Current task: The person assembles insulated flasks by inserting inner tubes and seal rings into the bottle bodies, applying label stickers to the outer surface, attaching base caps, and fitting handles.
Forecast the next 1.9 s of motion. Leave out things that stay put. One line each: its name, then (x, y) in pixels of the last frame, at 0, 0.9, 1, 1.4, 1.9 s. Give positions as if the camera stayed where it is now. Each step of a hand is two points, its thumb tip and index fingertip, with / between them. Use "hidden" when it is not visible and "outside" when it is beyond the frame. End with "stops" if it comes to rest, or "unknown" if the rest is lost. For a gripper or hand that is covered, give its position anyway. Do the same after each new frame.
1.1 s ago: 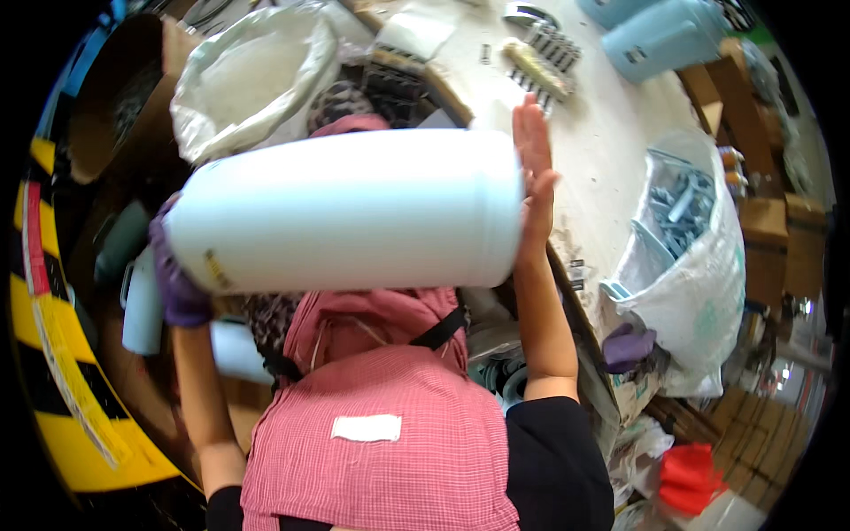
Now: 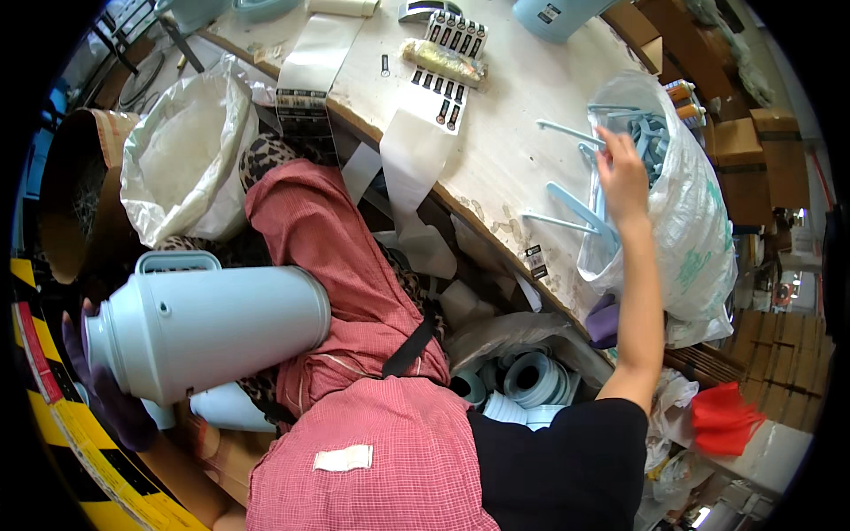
light blue flask body: (210, 329) (177, 336) (178, 339) (184, 342) (201, 385)
light blue U-shaped handle: (591, 137) (651, 147) (657, 152) (675, 77) (129, 179)
light blue U-shaped handle: (582, 216) (589, 154) (554, 171) stops
left hand: (84, 369)/(75, 315) (95, 416)/(61, 359) (116, 431)/(71, 370) (131, 440)/(80, 386) (287, 444)/(143, 420)
right hand: (598, 150)/(596, 130) (648, 155)/(650, 150) (649, 150)/(661, 137) (613, 128)/(607, 106) (241, 210)/(240, 127)

